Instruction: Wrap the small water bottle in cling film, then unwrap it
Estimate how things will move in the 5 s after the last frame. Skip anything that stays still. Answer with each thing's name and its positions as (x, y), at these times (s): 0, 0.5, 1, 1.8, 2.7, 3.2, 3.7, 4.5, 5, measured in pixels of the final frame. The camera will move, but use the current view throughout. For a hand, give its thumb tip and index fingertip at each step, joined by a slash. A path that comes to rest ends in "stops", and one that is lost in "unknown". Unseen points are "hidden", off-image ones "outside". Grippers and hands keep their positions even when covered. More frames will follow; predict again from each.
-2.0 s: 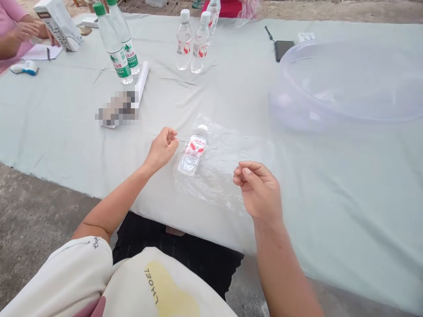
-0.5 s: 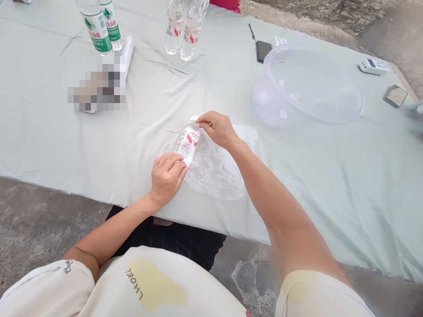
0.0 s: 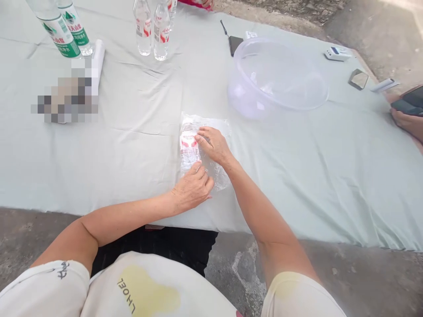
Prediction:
small red-label water bottle: (189, 146) (215, 152) (236, 153) (199, 135) (197, 55) (197, 12) stops
clear cling film sheet: (208, 151) (216, 156) (235, 156) (199, 135) (197, 55) (197, 12) stops
clear cling film sheet: hidden hidden hidden hidden hidden hidden (237, 78) (191, 143) (184, 143)
left hand: (211, 195)/(206, 180) (246, 227)/(238, 220) (229, 166)/(223, 158) (172, 131)/(179, 128) (173, 131)/(176, 126) (175, 131)/(177, 126) (172, 129)/(182, 131) (175, 128)/(180, 128) (142, 116)/(136, 124)
right hand: (197, 134)/(195, 134) (202, 153)/(208, 149) (241, 157)/(244, 154) (246, 113)/(224, 106) (191, 37)/(199, 39) (250, 74)/(256, 64) (232, 84)/(230, 90) (202, 140)/(202, 141) (223, 142)/(226, 141)

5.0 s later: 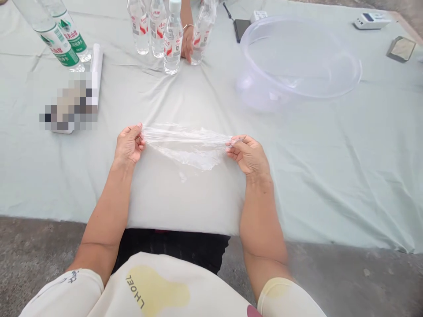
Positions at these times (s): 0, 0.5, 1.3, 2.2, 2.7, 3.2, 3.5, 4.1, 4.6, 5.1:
small red-label water bottle: (172, 39) (172, 39) (172, 39) (172, 39) (167, 47) (243, 138) (207, 140) (198, 133) (190, 147) (149, 169)
clear cling film sheet: (188, 146) (211, 148) (208, 159) (230, 157) (231, 157) (232, 168) (232, 162) (228, 159) (226, 160) (211, 160)
left hand: (142, 122)/(137, 130) (177, 141)/(173, 138) (194, 186)/(196, 166) (178, 72)/(161, 55) (175, 57)/(171, 58) (236, 126)/(233, 138) (206, 131)/(206, 145) (191, 120)/(202, 136) (186, 140)/(200, 151) (150, 165)/(161, 162)
right hand: (231, 142)/(235, 140) (259, 149)/(254, 139) (223, 110)/(224, 96) (186, 173)/(189, 138) (185, 174)/(187, 142) (187, 167)/(191, 136) (186, 172)/(189, 138) (185, 173)/(186, 136) (186, 172)/(186, 143) (193, 143)/(187, 133)

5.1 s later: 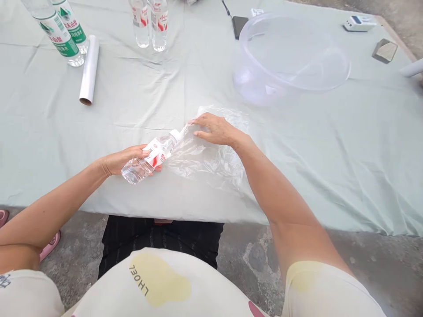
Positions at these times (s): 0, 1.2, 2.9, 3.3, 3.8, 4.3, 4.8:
small red-label water bottle: (152, 157) (166, 97) (187, 126) (189, 128) (193, 134) (200, 148) (191, 147)
clear cling film sheet: (211, 150) (213, 134) (218, 150) (218, 150) (206, 145) (198, 149) (198, 149)
left hand: (153, 152)/(162, 152) (155, 85)/(175, 102) (192, 121)/(182, 129) (196, 128)/(179, 130) (181, 134)/(181, 126) (184, 165)/(185, 129) (174, 169)/(184, 126)
right hand: (194, 133)/(188, 124) (164, 128)/(183, 109) (189, 164)/(189, 155) (182, 140)/(197, 126) (200, 141)/(195, 132) (210, 159)/(203, 147) (194, 155)/(199, 142)

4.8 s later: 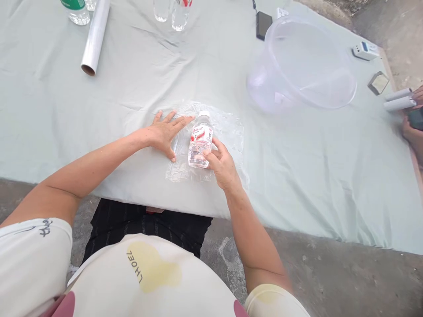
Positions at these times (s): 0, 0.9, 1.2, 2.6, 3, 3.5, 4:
small red-label water bottle: (200, 140) (192, 142) (196, 141) (251, 149) (247, 150) (222, 126) (206, 107)
clear cling film sheet: (205, 144) (207, 147) (210, 148) (251, 149) (249, 149) (230, 122) (206, 107)
left hand: (177, 160)/(193, 117) (183, 171)/(172, 172) (188, 169)/(184, 174) (260, 209)/(250, 206) (245, 164)/(234, 144) (211, 148)/(206, 123) (174, 108)/(192, 115)
right hand: (201, 149)/(206, 136) (170, 114)/(182, 116) (205, 112)/(203, 115) (253, 134)/(257, 131) (250, 139)/(260, 132) (282, 108)/(275, 93) (238, 77)/(215, 87)

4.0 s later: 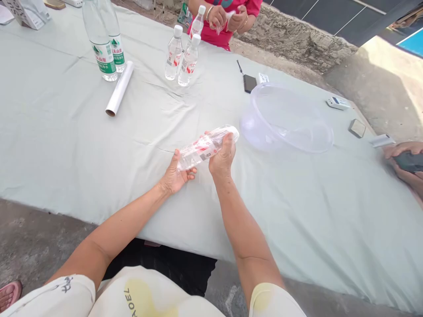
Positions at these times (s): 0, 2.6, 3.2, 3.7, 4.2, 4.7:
small red-label water bottle: (206, 148) (222, 97) stops
clear cling film sheet: (206, 148) (224, 95) stops
clear cling film sheet: hidden hidden (197, 169) (204, 175) (206, 187) (206, 175)
left hand: (179, 148)/(194, 152) (201, 162)/(201, 159) (198, 161)/(189, 160) (207, 172)/(201, 174) (205, 163)/(202, 169) (205, 170)/(204, 174)

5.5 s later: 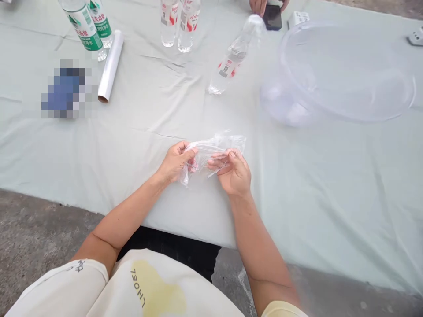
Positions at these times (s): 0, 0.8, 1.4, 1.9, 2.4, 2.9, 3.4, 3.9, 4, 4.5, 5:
clear cling film sheet: (213, 152) (211, 165) (219, 162) (217, 164) (217, 174) (210, 175) (208, 179) (199, 178) (200, 173) (200, 169) (210, 165)
left hand: (206, 150)/(196, 150) (184, 155)/(177, 153) (215, 173)/(223, 161) (216, 193)/(217, 154) (215, 204)/(220, 170) (183, 172)/(186, 150) (183, 174)/(181, 146) (183, 175)/(179, 142) (183, 178)/(179, 142) (178, 188)/(176, 145) (193, 47)/(181, 32)
right hand: (227, 153)/(226, 157) (245, 159)/(242, 160) (248, 159)/(247, 162) (270, 151)/(264, 146) (216, 169)/(221, 147) (201, 189)/(209, 155) (256, 204)/(257, 185) (180, 164)/(176, 164) (183, 154)/(184, 142) (177, 186)/(180, 143) (175, 188)/(179, 144)

